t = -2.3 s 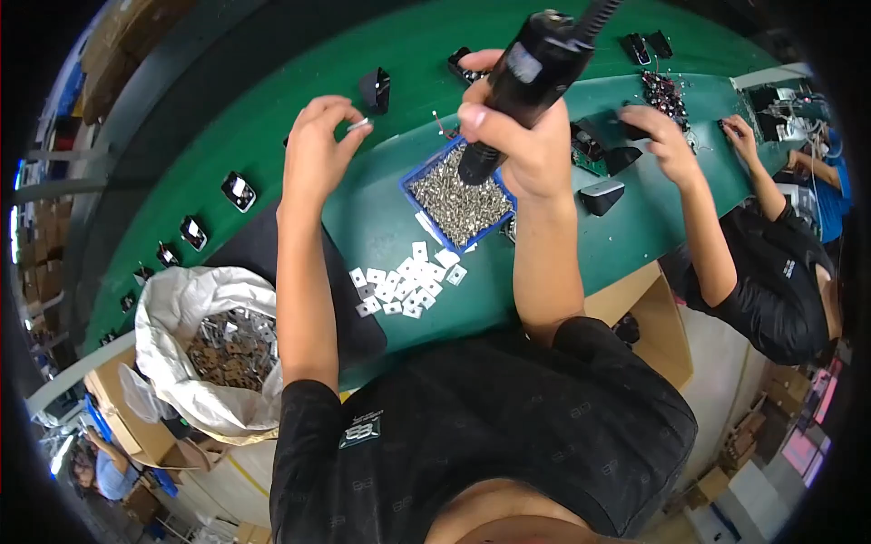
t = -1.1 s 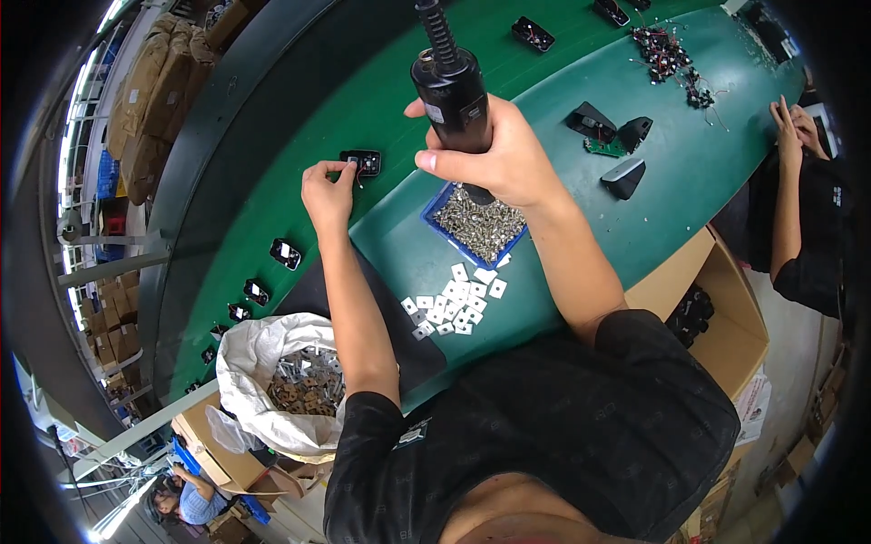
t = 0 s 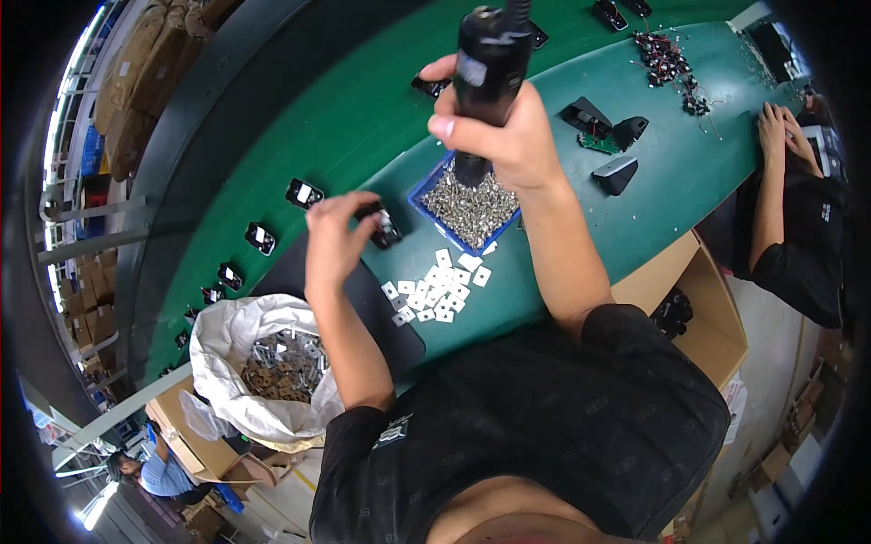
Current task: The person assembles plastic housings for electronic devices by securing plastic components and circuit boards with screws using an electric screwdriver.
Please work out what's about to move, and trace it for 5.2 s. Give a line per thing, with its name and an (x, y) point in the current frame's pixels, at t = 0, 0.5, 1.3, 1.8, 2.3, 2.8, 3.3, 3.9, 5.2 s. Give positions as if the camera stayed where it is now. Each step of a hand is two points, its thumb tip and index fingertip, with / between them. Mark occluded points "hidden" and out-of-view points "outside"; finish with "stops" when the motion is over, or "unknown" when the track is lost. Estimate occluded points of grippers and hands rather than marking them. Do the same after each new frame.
black electric screwdriver: (486, 84) (516, 94) (523, 106) (503, 131) (482, 180) (434, 179) (410, 180) (406, 179) (450, 87)
black plastic housing: (381, 224) (422, 227) (422, 227) (422, 227) (422, 227) (422, 227) (420, 230) (406, 237) (309, 191)
small metal bracket: (382, 218) hidden hidden hidden hidden (397, 236) (395, 232) (383, 238) (308, 188)
left hand: (376, 217)/(372, 201) (451, 220)/(437, 195) (455, 220)/(433, 220) (451, 221)/(430, 223) (442, 237)/(416, 235) (419, 270)/(368, 206) (421, 253)/(392, 207) (422, 253)/(393, 206) (379, 220)/(357, 195)
right hand: (435, 129)/(429, 78) (452, 143)/(436, 78) (469, 153)/(437, 83) (469, 186)/(427, 105) (509, 224)/(457, 123) (426, 212)/(388, 122) (378, 205)/(378, 158) (375, 202)/(376, 162) (409, 120)/(406, 78)

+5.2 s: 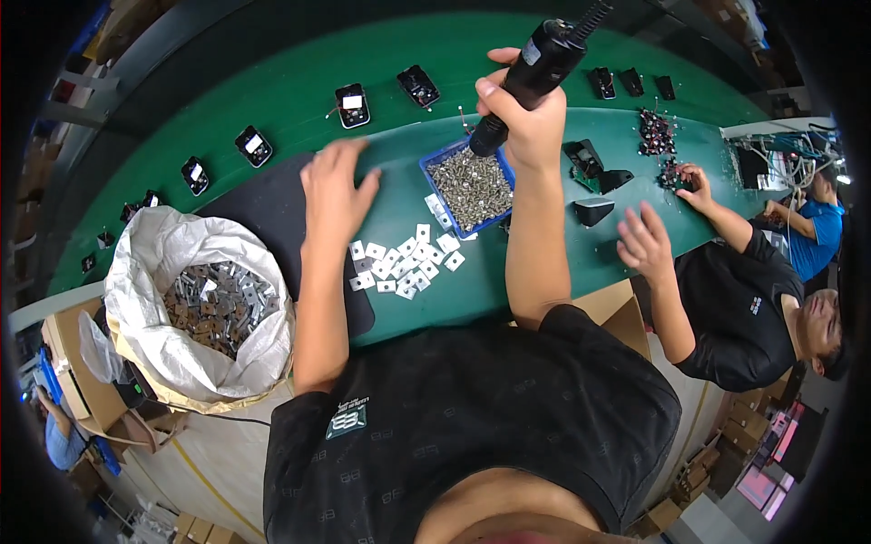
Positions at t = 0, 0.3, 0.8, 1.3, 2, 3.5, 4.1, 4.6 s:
black electric screwdriver: (528, 82) (532, 82) (565, 95) (553, 92) (543, 92) (545, 108) (575, 115) (598, 122)
small metal bracket: (376, 250) (376, 250) (365, 225) (364, 185) (399, 84) hidden (386, 166) (386, 166)
left hand: (372, 174)/(364, 140) (354, 257)/(358, 236) (345, 234)/(343, 224) (345, 201)/(338, 194) (378, 97)/(372, 91) (419, 206)/(409, 170) (428, 205)/(425, 195) (456, 195)/(453, 180)
right hand: (481, 89)/(492, 56) (486, 86)/(493, 55) (518, 93)/(526, 60) (503, 96)/(515, 62) (497, 104)/(510, 69) (479, 125)/(485, 73) unknown

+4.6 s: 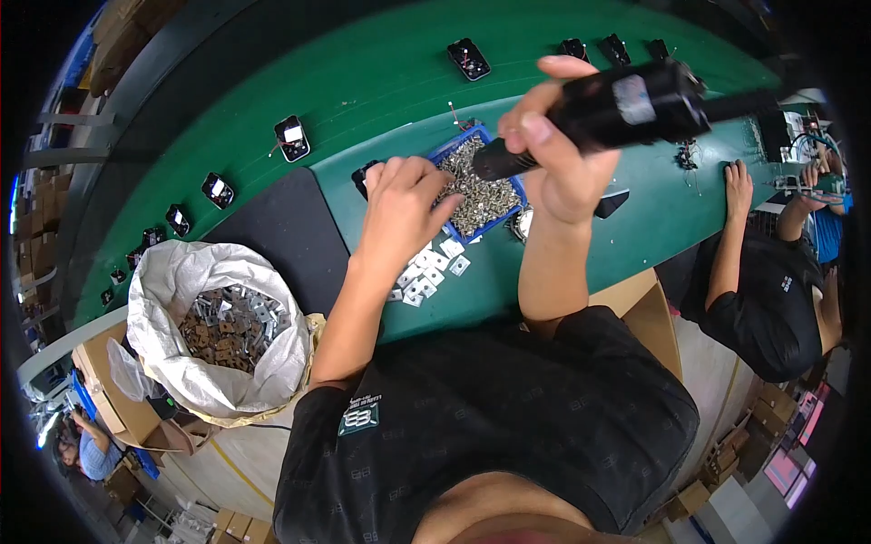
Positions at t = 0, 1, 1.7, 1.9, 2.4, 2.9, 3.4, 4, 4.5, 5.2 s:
black electric screwdriver: (592, 118) (618, 126) (602, 130) (566, 121) (439, 132) (430, 136) (419, 151) (513, 106) (522, 116) (585, 91)
black plastic housing: (367, 178) (367, 178) (367, 178) (367, 178) (372, 189) (372, 190) (371, 188) (351, 122) (329, 117) (329, 117)
small metal bracket: (373, 181) (373, 181) (373, 181) (372, 182) (369, 183) (365, 185) (360, 185) (343, 123) (322, 119) (322, 119)
left hand: (454, 200)/(448, 184) (457, 191)/(453, 184) (458, 195)/(445, 184) (435, 209)/(409, 165) (399, 207)/(376, 153) (403, 204)/(382, 153) (404, 204)/(382, 152) (378, 136)/(357, 90) (373, 218)/(372, 185) (384, 234)/(373, 229)
right hand: (524, 122)/(541, 59) (542, 136)/(561, 69) (538, 143)/(554, 68) (503, 141)/(515, 71) (399, 134)/(419, 88) (396, 132)/(414, 87) (374, 166)/(393, 138) (473, 99)/(493, 60) (481, 109)/(496, 57) (522, 102)/(524, 45)

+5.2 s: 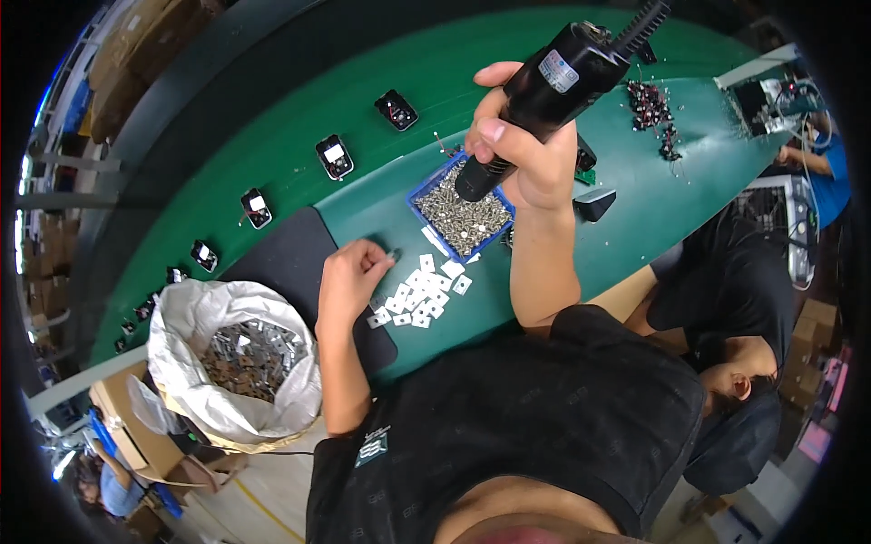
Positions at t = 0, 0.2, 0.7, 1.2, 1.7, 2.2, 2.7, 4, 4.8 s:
black electric screwdriver: (540, 106) (553, 103) (542, 96) (528, 93) (529, 94) (533, 107) (541, 109) (480, 125) (401, 153)
black plastic housing: (396, 110) (396, 110) (396, 110) (396, 110) (369, 169) (376, 221) (376, 221) (376, 221) (375, 230)
small metal bracket: (391, 256) (377, 185) (367, 115) (372, 119) (364, 168) hidden hidden (379, 225) (377, 225)
left hand: (387, 265)/(376, 260) (378, 191)/(365, 191) (362, 118)/(355, 117) (369, 122)/(362, 119) (356, 170)/(346, 158) (407, 226)/(401, 189) (446, 227)/(438, 214) (410, 261)/(368, 197) (401, 249)/(372, 205)
right hand: (484, 127)/(481, 75) (498, 122)/(497, 72) (484, 124)/(491, 78) (472, 125)/(481, 78) (468, 125)/(470, 77) (475, 129)/(467, 78) (484, 136)/(471, 81) (421, 160)/(416, 105) (359, 181)/(363, 141)

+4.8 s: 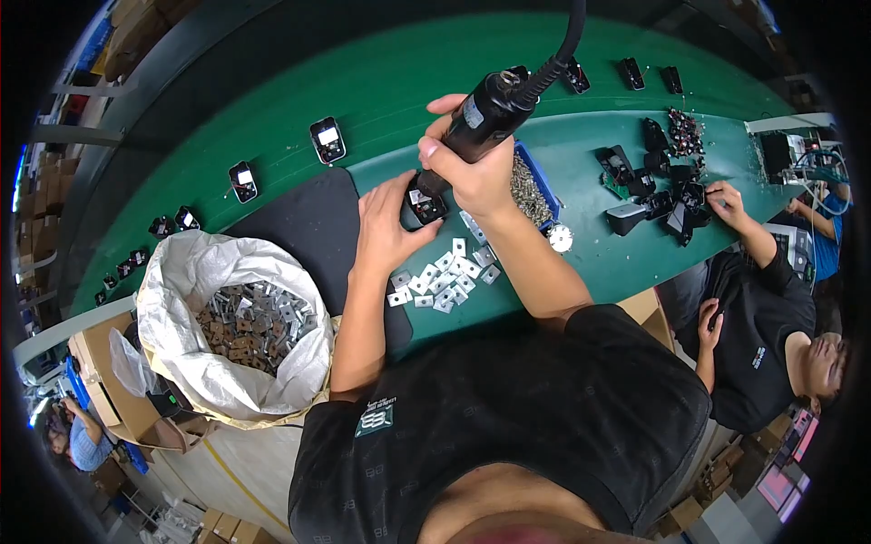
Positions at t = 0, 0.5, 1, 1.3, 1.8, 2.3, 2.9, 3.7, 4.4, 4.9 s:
black electric screwdriver: (474, 129) (472, 130) (458, 143) (518, 122) (532, 97) (559, 95) (589, 103) (585, 96) (608, 103) (601, 99)
black plastic housing: (426, 203) (426, 203) (422, 203) (428, 194) (406, 120) (419, 118) stops
small metal bracket: (418, 197) (419, 196) (421, 192) (422, 190) (400, 115) (415, 114) stops
small metal bracket: hidden hidden hidden hidden hidden hidden (455, 250) (404, 173) (457, 91) (455, 92)
left hand: (434, 226)/(413, 176) (436, 225)/(415, 176) (434, 223)/(414, 174) (434, 218)/(414, 168) (405, 142)/(372, 99) (433, 254)/(423, 238) (460, 256)/(447, 247) (413, 172)/(401, 177) (460, 93)/(447, 89) (455, 92)/(445, 88)
right hand: (422, 148)/(433, 108) (420, 147)/(432, 110) (406, 165)/(414, 134) (456, 140)/(465, 93) (486, 106)/(500, 77) (508, 106)/(514, 71) (535, 108)/(543, 70) (541, 106)/(543, 71) (566, 107)/(572, 71) (560, 105)/(566, 69)

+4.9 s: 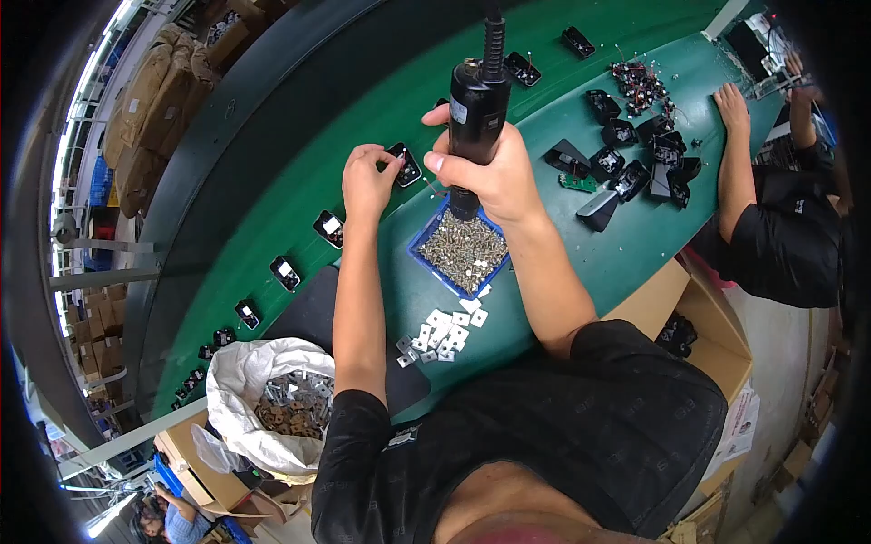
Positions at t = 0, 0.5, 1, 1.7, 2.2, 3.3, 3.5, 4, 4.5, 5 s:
black electric screwdriver: (474, 129) (475, 134) (470, 156) (488, 181) (479, 191) (437, 221) (434, 218) (418, 226) (409, 238) (391, 236)
black plastic housing: (403, 165) (386, 200) (389, 275) (393, 266) (393, 266) (393, 266) (393, 266) (393, 266) (393, 266) (405, 271)
small metal bracket: (400, 159) (390, 190) (394, 267) stops
left hand: (397, 161)/(388, 160) (387, 195)/(376, 188) (392, 273)/(380, 252) (443, 274)/(440, 263) (442, 282)/(439, 265) (429, 280)/(412, 257) (429, 279)/(412, 257) (429, 279)/(412, 259) (428, 281)/(410, 258) (423, 289)/(385, 244)
right hand: (430, 164)/(429, 120) (429, 171)/(427, 127) (430, 178)/(417, 128) (461, 200)/(436, 135) (465, 207)/(423, 136) (433, 224)/(406, 155) (426, 222)/(403, 156) (411, 244)/(387, 179) (417, 258)/(375, 195) (367, 251)/(363, 206)

